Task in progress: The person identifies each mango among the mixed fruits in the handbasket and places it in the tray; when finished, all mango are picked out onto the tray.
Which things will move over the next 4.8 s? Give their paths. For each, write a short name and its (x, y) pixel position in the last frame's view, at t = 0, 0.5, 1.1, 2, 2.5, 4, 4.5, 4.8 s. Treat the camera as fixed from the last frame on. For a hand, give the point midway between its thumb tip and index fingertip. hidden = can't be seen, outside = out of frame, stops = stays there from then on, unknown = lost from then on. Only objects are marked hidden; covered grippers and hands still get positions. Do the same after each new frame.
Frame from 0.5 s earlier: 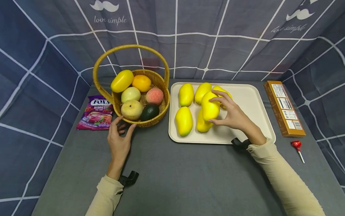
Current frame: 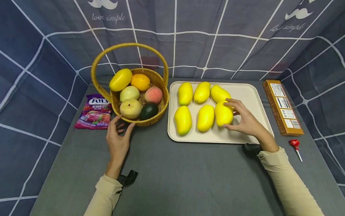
right hand: (224, 116) (221, 122) (220, 122) (177, 105) (148, 94) (109, 83) (110, 81) (114, 80)

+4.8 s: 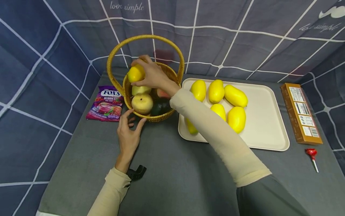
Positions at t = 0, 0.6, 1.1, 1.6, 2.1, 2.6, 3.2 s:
yellow mango: (137, 72) (149, 79) (159, 87) (193, 91) (218, 93) (236, 92) (259, 93)
right hand: (129, 74) (142, 82) (155, 92) (192, 98) (217, 99) (235, 97) (258, 96)

